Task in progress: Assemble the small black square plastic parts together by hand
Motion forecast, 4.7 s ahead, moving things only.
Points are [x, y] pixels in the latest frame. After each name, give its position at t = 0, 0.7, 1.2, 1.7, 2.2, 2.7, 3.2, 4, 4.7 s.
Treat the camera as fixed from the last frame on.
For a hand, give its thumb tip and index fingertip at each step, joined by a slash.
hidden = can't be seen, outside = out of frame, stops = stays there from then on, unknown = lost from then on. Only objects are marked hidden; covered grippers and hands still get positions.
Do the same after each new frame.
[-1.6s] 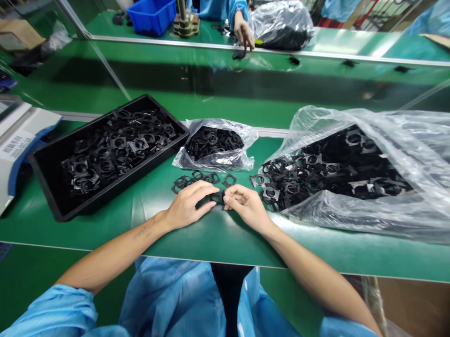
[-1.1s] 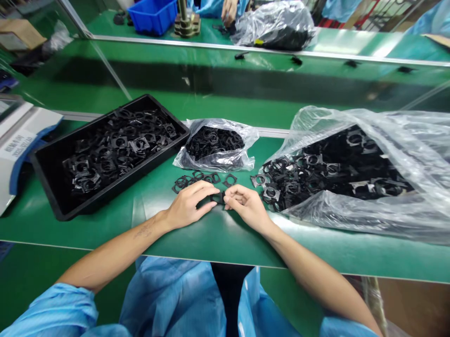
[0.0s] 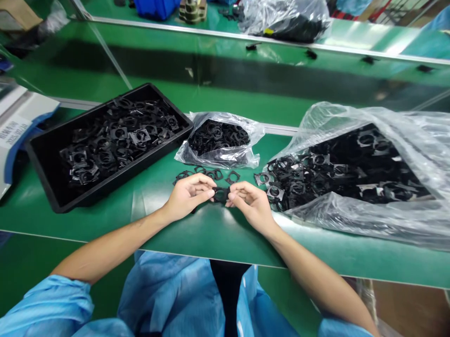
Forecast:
left hand: [216, 190]/[214, 187] [214, 190]/[215, 190] [213, 189]/[213, 188] [215, 193]/[216, 193] [214, 193]/[214, 193] [216, 193]/[213, 191] [214, 193]/[211, 195] stops
right hand: [226, 192]/[229, 193] [223, 196]/[228, 196] [222, 197]/[226, 199] [221, 196]/[225, 197] [225, 196]/[225, 200] stops

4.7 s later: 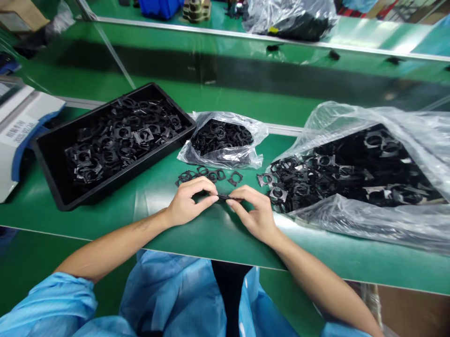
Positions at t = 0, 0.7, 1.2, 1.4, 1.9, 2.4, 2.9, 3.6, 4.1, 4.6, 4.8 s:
right hand: [228, 199]/[226, 202] [221, 204]/[224, 208] [228, 196]/[229, 201] [227, 199]/[226, 201] [225, 195]/[231, 200] [232, 190]/[226, 183] [229, 196]/[225, 194] [227, 197]/[225, 197] [229, 196]/[229, 198] stops

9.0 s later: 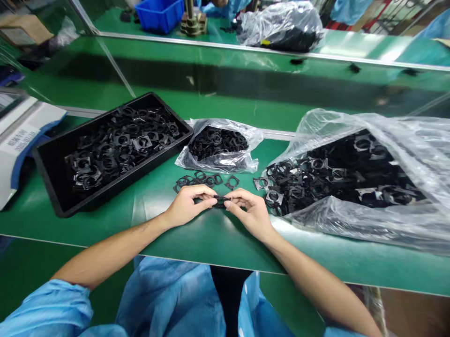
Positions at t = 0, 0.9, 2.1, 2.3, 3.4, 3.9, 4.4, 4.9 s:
left hand: [217, 200]/[217, 199] [216, 200]/[217, 200] [219, 198]/[217, 196] [219, 197]/[216, 198] [218, 198]/[214, 202] [216, 201]/[213, 205] [216, 202]/[212, 207] [217, 206]/[216, 208]

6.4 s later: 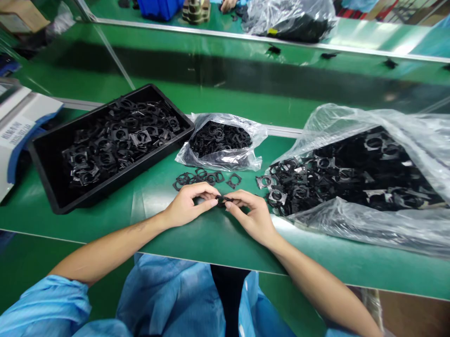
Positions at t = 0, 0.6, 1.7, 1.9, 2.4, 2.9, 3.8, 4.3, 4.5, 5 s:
left hand: [218, 200]/[220, 197] [217, 199]/[219, 197] [216, 198]/[219, 197] [216, 198]/[219, 197] [216, 198]/[219, 197] [216, 198]/[219, 197] [218, 200]/[218, 200] [213, 193]/[217, 187] [214, 200]/[221, 200] [216, 201]/[220, 196]
right hand: [225, 200]/[221, 200] [225, 201]/[220, 200] [225, 202]/[221, 202] [225, 202]/[221, 202] [225, 202]/[221, 202] [225, 203]/[221, 202] [225, 200]/[220, 202] [228, 196]/[227, 193] [228, 196]/[225, 193] [229, 198]/[224, 198]

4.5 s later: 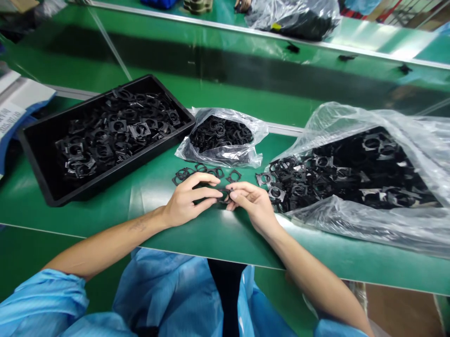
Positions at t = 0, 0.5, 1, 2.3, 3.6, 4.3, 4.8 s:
left hand: [215, 195]/[221, 196] [217, 197]/[221, 192] [218, 197]/[221, 196] [219, 200]/[219, 200] [221, 199]/[220, 200] [217, 195]/[228, 187] [220, 190]/[219, 189]
right hand: [229, 191]/[225, 189] [230, 194]/[225, 193] [226, 198]/[222, 198] [221, 202]/[221, 206] [222, 199]/[225, 204] [227, 194]/[230, 198] [223, 199]/[220, 190]

